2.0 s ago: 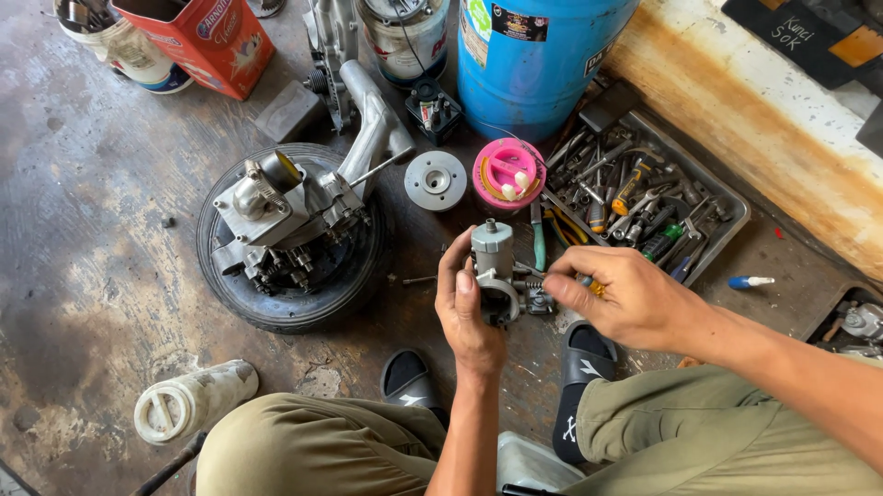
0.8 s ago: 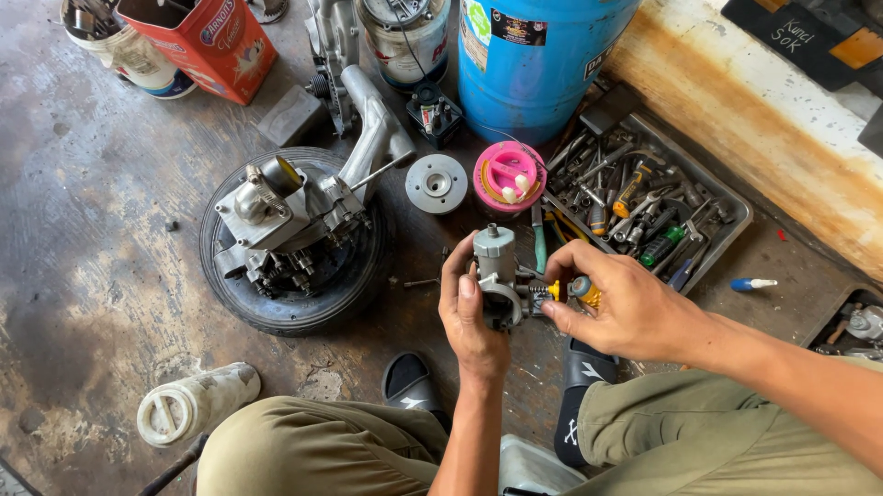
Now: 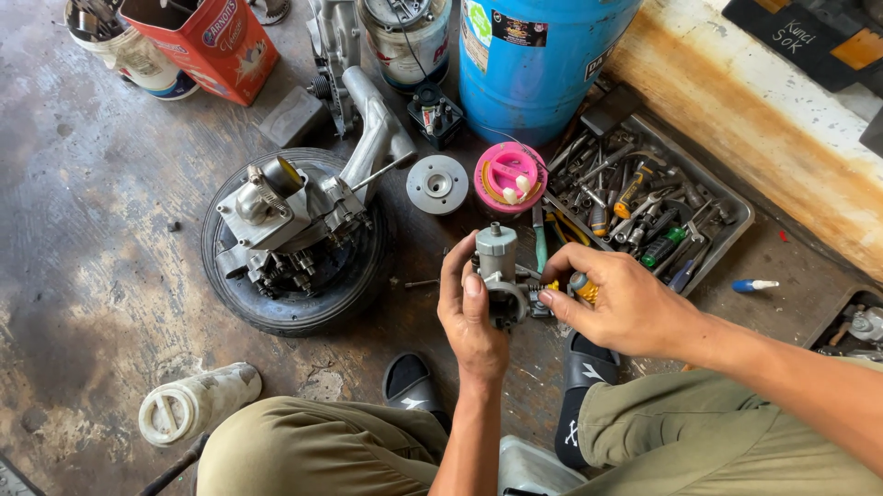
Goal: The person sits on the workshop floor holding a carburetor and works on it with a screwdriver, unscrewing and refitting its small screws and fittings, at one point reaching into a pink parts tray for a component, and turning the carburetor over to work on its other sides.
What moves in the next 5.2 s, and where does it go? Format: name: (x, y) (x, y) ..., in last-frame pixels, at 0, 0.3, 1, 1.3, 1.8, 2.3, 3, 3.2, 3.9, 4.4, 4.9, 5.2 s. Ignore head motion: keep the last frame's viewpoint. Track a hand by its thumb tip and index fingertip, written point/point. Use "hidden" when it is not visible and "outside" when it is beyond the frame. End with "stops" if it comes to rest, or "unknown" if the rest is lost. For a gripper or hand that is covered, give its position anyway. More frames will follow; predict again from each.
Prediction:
screw with yellow knob: (549, 287) (543, 285) (550, 288) (547, 287) (549, 289) (552, 287) (554, 288) (552, 288) (548, 307) stops
small coil spring: (537, 287) (536, 285) (537, 287) (533, 287) (535, 289) (538, 287) (540, 288) (538, 288) (534, 306) stops
orange-handled screwdriver: (585, 288) (587, 288) (585, 292) (585, 294) (586, 297) (592, 291) (587, 293) (587, 291) (590, 305) (585, 307) (562, 321) hidden
left hand: (475, 282)/(478, 234) (493, 279)/(487, 235) (468, 278)/(478, 236) (453, 276)/(475, 231) (457, 278)/(475, 232) (471, 287)/(476, 241) (467, 282)/(475, 239) (460, 284)/(469, 241) (445, 273)/(461, 231) (456, 279)/(466, 237) stops
right hand: (558, 302)/(552, 290) (559, 289)/(545, 294) (554, 300)/(545, 289) (552, 302)/(544, 296) (559, 309)/(545, 292) (558, 304)/(546, 278) (560, 306)/(547, 291) (554, 305)/(550, 292) (550, 321)/(549, 310) (544, 322)/(541, 311) (562, 274)/(567, 331) (559, 322)/(536, 303)

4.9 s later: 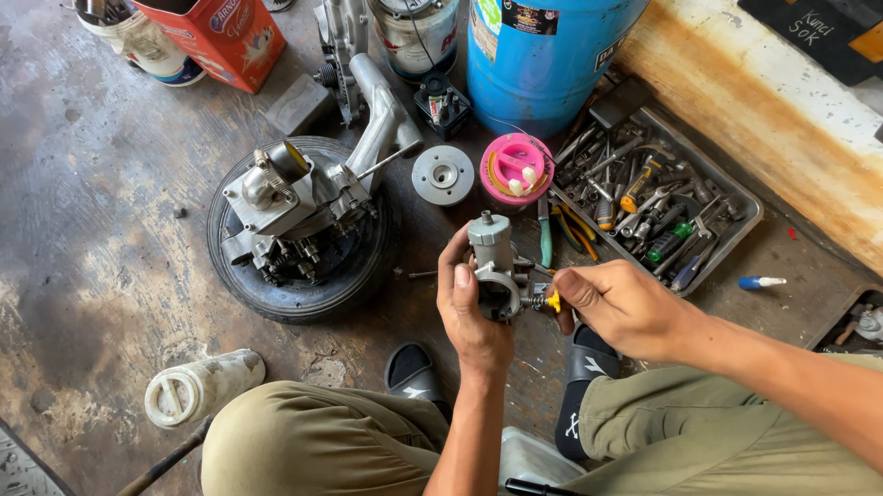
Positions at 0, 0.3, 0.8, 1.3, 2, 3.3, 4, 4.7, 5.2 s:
right hand: (568, 269)/(572, 326) (564, 317)/(542, 297) (557, 312)/(545, 287) (553, 310)/(548, 290) (555, 312)/(545, 288) (566, 326)/(551, 300) (557, 319)/(551, 293) (553, 327)/(553, 282) (572, 307)/(543, 309)

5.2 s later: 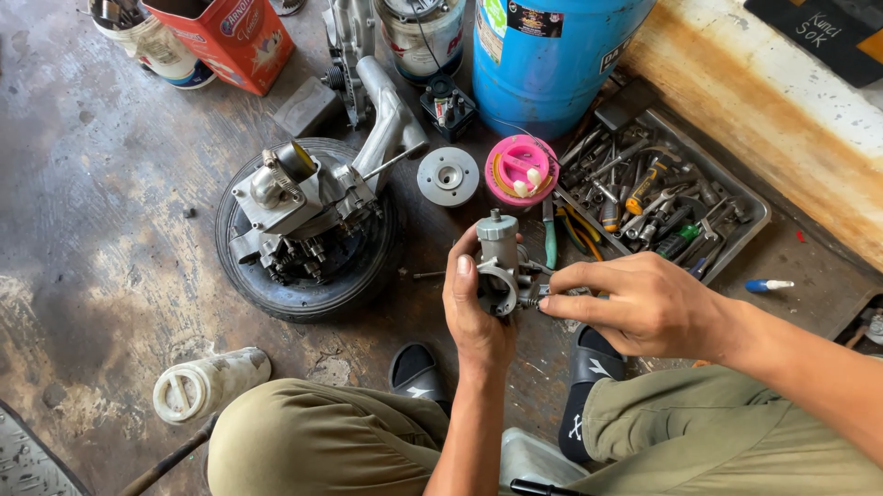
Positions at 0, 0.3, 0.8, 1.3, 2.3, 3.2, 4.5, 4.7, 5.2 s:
silver carburetor: (499, 263) (502, 265) (502, 268) (500, 267) (516, 275) (516, 276) (505, 261) stops
screw with yellow knob: (546, 306) (553, 309) (550, 313) (559, 301) (576, 295) (580, 287) (569, 255) (562, 261) (559, 268)
small coil spring: (533, 303) (538, 305) (538, 309) (546, 300) (562, 294) (564, 288) (559, 256) (556, 261) (554, 270)
orange-handled screwdriver: hidden hidden hidden hidden hidden (621, 307) (623, 279) (621, 280) hidden
left hand: (464, 264)/(482, 224) (469, 268)/(483, 226) (463, 264)/(488, 224) (462, 264)/(480, 226) (465, 246)/(534, 229) (464, 248)/(533, 232) (472, 256)/(467, 221) (479, 262)/(464, 217) (489, 265)/(472, 218)
right hand: (574, 305)/(544, 307) (569, 300)/(552, 304) (567, 308)/(548, 311) (556, 307)/(541, 299) (572, 305)/(563, 287) (580, 298)/(568, 282) (581, 264)/(572, 252) (578, 269)/(568, 257) (581, 274)/(568, 262)

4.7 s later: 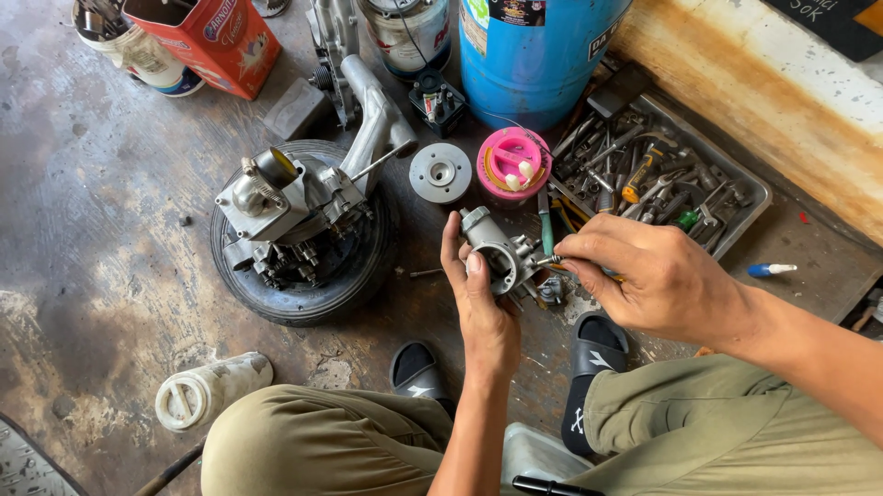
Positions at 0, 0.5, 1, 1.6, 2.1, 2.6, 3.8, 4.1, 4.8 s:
screw with yellow knob: (557, 259) (555, 266) (550, 271) (549, 272) (582, 250) (575, 263) (565, 266) (561, 266) (554, 259)
small coil spring: (550, 259) (549, 268) (544, 271) (543, 272) (568, 256) (560, 266) (509, 255) (509, 254) (502, 255)
left hand: (473, 261)/(458, 216) (484, 265)/(466, 216) (501, 271)/(469, 218) (498, 274)/(466, 218) (550, 278)/(537, 254) (558, 282)/(549, 264) (499, 264)/(503, 255) (500, 264)/(504, 255) (492, 265)/(497, 255)

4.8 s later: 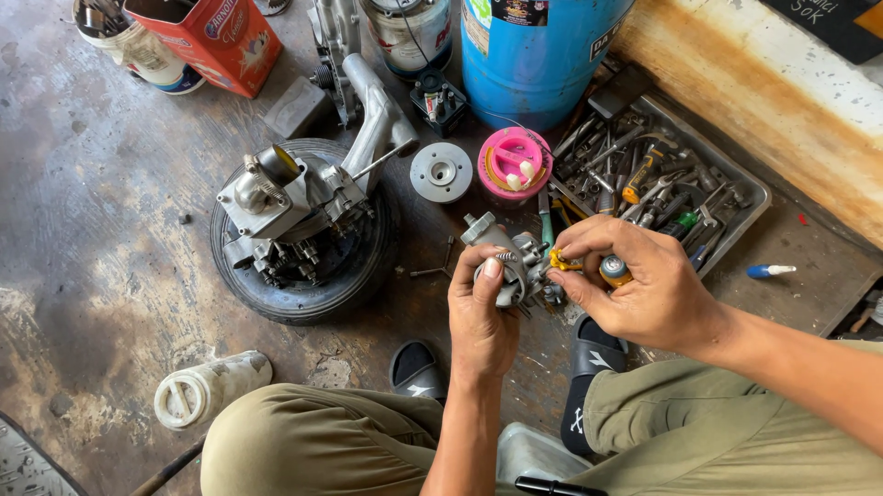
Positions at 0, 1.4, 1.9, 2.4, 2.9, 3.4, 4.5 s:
screw with yellow knob: (556, 260) (550, 259) (546, 262) (550, 261) (552, 258) (567, 237) (556, 243)
small coil spring: (504, 256) (501, 257) (498, 256) (500, 257) (500, 256) (502, 252) (540, 259)
orange-handled screwdriver: (617, 271) (610, 278) (608, 280) (612, 278) (614, 275) (630, 251) (611, 250)
left hand: (494, 267)/(499, 257) (494, 268)/(496, 259) (489, 268)/(492, 256) (491, 268)/(495, 256) (491, 268)/(494, 256) (494, 266)/(495, 255) (539, 276)/(537, 256)
right hand: (563, 276)/(570, 255) (567, 280)/(568, 264) (563, 285)/(565, 270) (561, 280)/(572, 270) (562, 279)/(573, 266) (579, 251)/(595, 245) (561, 253)/(572, 248)

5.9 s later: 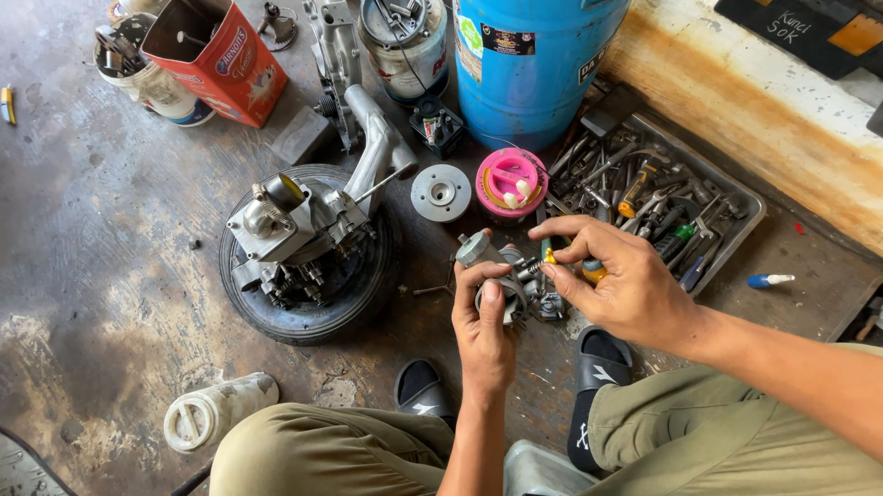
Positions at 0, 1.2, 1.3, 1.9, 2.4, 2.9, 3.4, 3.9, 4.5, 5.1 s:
left hand: (501, 284)/(520, 270) (483, 275)/(506, 262) (487, 275)/(510, 261) (476, 278)/(500, 261) (475, 279)/(499, 262) (471, 280)/(494, 262) (472, 278)/(493, 260) (466, 273)/(488, 259) (466, 275)/(488, 259) (479, 277)/(450, 240)

